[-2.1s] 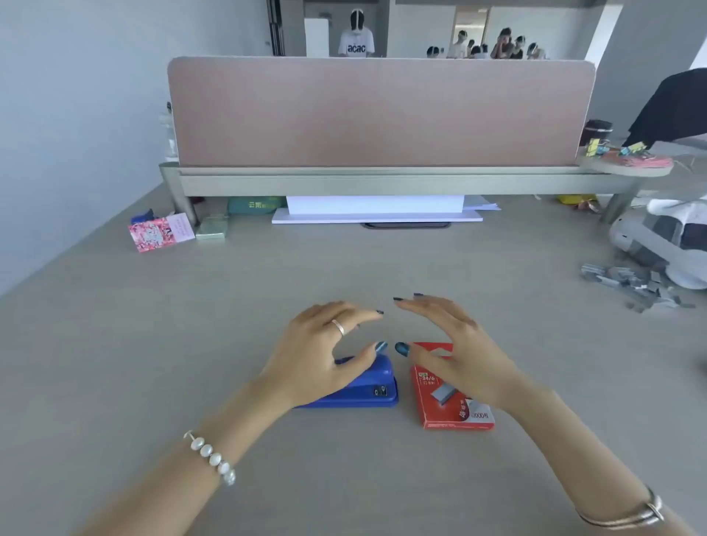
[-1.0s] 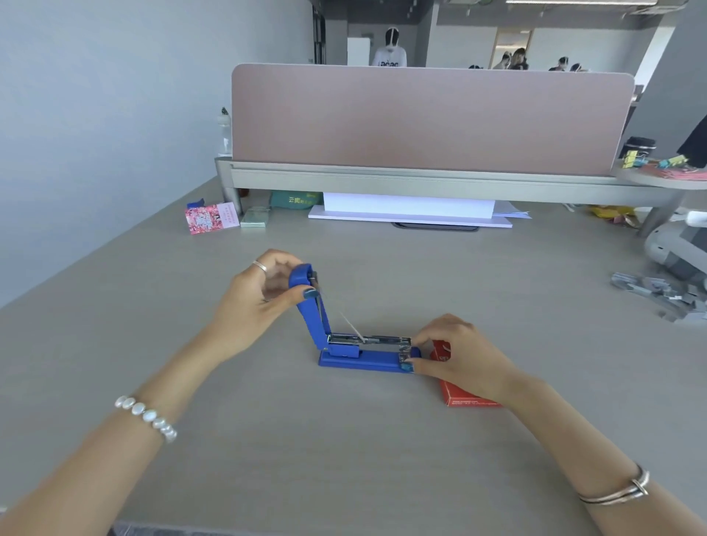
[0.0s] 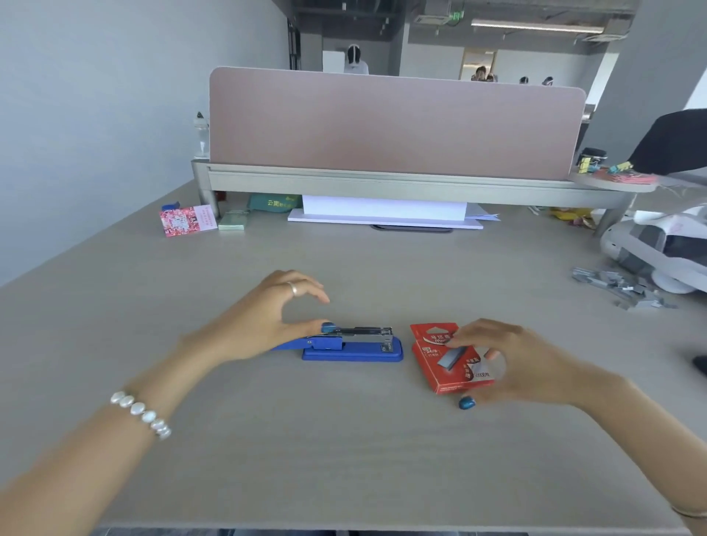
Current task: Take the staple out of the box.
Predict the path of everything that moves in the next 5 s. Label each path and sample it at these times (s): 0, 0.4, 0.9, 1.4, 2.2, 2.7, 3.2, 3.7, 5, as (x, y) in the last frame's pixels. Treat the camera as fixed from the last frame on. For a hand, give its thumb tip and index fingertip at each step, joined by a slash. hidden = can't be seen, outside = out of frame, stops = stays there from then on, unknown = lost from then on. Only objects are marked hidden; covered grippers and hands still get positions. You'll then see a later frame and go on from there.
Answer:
red staple box: (451, 358) (445, 325) (439, 312) (447, 313) (459, 301) (458, 303) (449, 306) (443, 304) (468, 311)
silver staple strip: hidden hidden hidden hidden (434, 351) (420, 357) (417, 364) stops
left hand: (329, 327)/(333, 303) (420, 331)/(429, 301) (419, 281)/(438, 271) (419, 306)/(430, 307) (435, 341)/(437, 342) (435, 357)/(443, 340) (442, 299)/(451, 281) (442, 301)/(458, 273) (409, 357)/(416, 346)
right hand: (463, 403)/(444, 349) (457, 335)/(436, 315) (440, 323)/(433, 309) (446, 321)/(432, 299) (463, 313)/(451, 293) (464, 314)/(451, 297) (449, 320)/(438, 305) (440, 324)/(435, 312) (470, 337)/(467, 306)

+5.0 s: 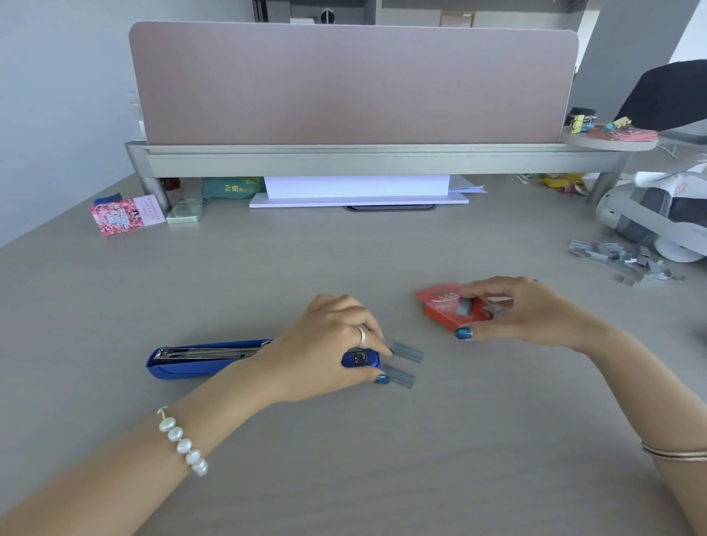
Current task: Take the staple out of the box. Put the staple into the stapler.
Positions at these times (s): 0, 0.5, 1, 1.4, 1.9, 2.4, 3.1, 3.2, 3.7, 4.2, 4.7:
blue stapler: (232, 357) (232, 357) (232, 357) (232, 357) (232, 357) (232, 357) (232, 357) (232, 357) (232, 357) (232, 357) (296, 362)
silver staple strip: (397, 376) (396, 364) (354, 320) (329, 337) (316, 340) (317, 341) (308, 343) stops
silver staple strip: (407, 353) (401, 350) (407, 340) (402, 344) (406, 342) (406, 343) (337, 339) (338, 340) stops
left hand: (386, 369)/(395, 353) (390, 362)/(390, 358) (338, 318)/(338, 316) (322, 342)/(320, 334) (306, 346)/(317, 337) (300, 350)/(320, 347) (299, 353)/(320, 341) (298, 351)/(324, 321) (299, 352)/(322, 314) (300, 351)/(322, 311) (258, 385)/(292, 318)
right hand: (459, 339)/(454, 298) (408, 353)/(406, 338) (410, 342)/(409, 338) (410, 354)/(408, 346) (417, 347)/(411, 343) (415, 348)/(411, 344) (353, 339)/(341, 337) (353, 343)/(343, 339) (355, 340)/(342, 337) (358, 349)/(340, 343) (365, 355)/(354, 314)

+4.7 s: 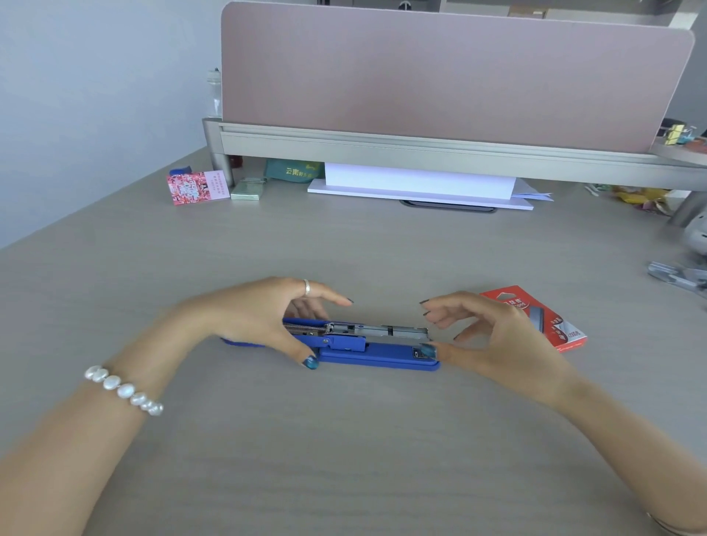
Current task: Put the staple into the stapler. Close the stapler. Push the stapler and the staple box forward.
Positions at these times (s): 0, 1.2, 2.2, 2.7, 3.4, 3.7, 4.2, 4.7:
blue stapler: (359, 347) (385, 336) (386, 346) (391, 340) (392, 339) (392, 337) (396, 330) (412, 234)
red staple box: (535, 318) (535, 318) (535, 318) (535, 318) (480, 351) (487, 350) (482, 345) (489, 235)
left hand: (320, 364)/(356, 303) (393, 338)/(408, 306) (406, 320)/(400, 314) (404, 333)/(409, 314) (401, 333)/(410, 309) (399, 331)/(411, 310) (397, 326)/(412, 305) (411, 228)/(423, 215)
right hand: (429, 350)/(422, 307) (422, 373)/(415, 330) (419, 328)/(411, 315) (479, 331)/(478, 288) (461, 390)/(461, 315) (467, 387)/(454, 322) (474, 396)/(453, 325) (472, 275)/(472, 228)

